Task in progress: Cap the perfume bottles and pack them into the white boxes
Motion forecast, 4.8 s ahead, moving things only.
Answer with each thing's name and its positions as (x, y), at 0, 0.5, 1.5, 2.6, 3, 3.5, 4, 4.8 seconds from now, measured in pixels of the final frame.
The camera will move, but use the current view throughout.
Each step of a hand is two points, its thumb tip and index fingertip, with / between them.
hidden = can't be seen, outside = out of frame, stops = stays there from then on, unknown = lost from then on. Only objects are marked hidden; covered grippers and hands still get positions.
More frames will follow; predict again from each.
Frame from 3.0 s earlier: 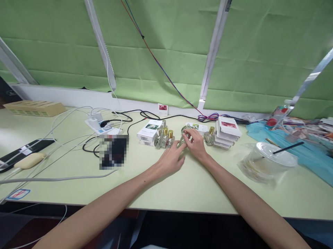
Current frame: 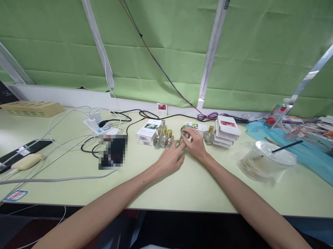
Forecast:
right hand: (183, 135)/(182, 131) (183, 135)/(182, 132) (183, 134)/(182, 130) (189, 137)/(184, 131) (188, 139)/(183, 133) (188, 138)/(185, 134) (191, 129)/(188, 127) (190, 130)/(187, 124)

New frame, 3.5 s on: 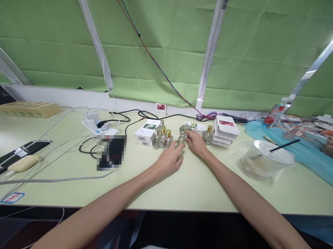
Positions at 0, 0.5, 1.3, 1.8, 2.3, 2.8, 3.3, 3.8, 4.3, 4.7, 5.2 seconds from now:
right hand: (187, 138)/(183, 134) (190, 129)/(187, 127) (189, 130)/(186, 123) (186, 131)/(183, 126) (184, 132)/(181, 127) (184, 133)/(180, 129) (183, 133)/(181, 131) stops

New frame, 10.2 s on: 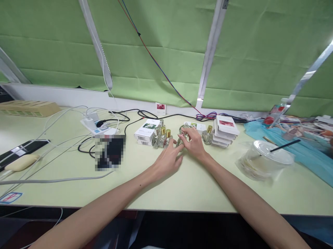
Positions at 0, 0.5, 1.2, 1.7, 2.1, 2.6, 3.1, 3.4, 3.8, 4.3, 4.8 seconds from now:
left hand: (181, 156)/(186, 149) (183, 156)/(186, 152) (186, 161)/(189, 154) (186, 163)/(191, 153) (187, 165)/(194, 152) (179, 152)/(181, 146) (180, 154)/(183, 148) (180, 154)/(184, 147) (180, 153)/(185, 147) (179, 151)/(183, 150) (183, 155)/(183, 156)

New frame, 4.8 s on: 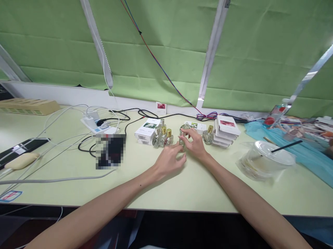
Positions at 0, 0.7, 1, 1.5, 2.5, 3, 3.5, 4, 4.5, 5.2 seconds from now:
left hand: (183, 154)/(184, 156) (186, 161)/(184, 164) (187, 161)/(187, 164) (180, 149)/(180, 139) (180, 148)/(181, 140) (181, 149)/(182, 141) (181, 149)/(181, 142) (181, 148)/(181, 142) stops
right hand: (180, 136)/(180, 130) (181, 136)/(180, 131) (182, 135)/(181, 130) (183, 136)/(179, 131) (182, 136)/(178, 134) (181, 136)/(179, 135) (180, 136)/(179, 135) (179, 137)/(183, 139) (178, 136)/(183, 140) (178, 135)/(183, 142)

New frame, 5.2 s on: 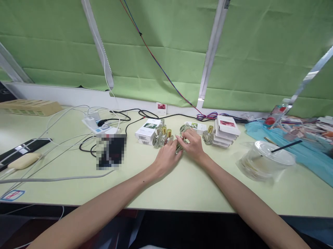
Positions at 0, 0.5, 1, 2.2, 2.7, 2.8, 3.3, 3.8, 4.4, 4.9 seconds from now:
clear glass perfume bottle with silver top: (179, 146) (178, 146) (179, 144) (174, 142) (174, 141) stops
left hand: (181, 148)/(180, 144) (180, 149)/(178, 147) (179, 148)/(176, 142) (174, 145)/(171, 139) (175, 148)/(174, 150) (175, 148)/(174, 151) (175, 149)/(175, 151) (176, 149)/(176, 148) stops
right hand: (178, 135)/(183, 142) (181, 136)/(180, 137) (194, 127)/(193, 127) (184, 139)/(176, 130) (177, 138)/(167, 133) (176, 138)/(168, 136) (181, 138)/(177, 141) (181, 139)/(175, 136) stops

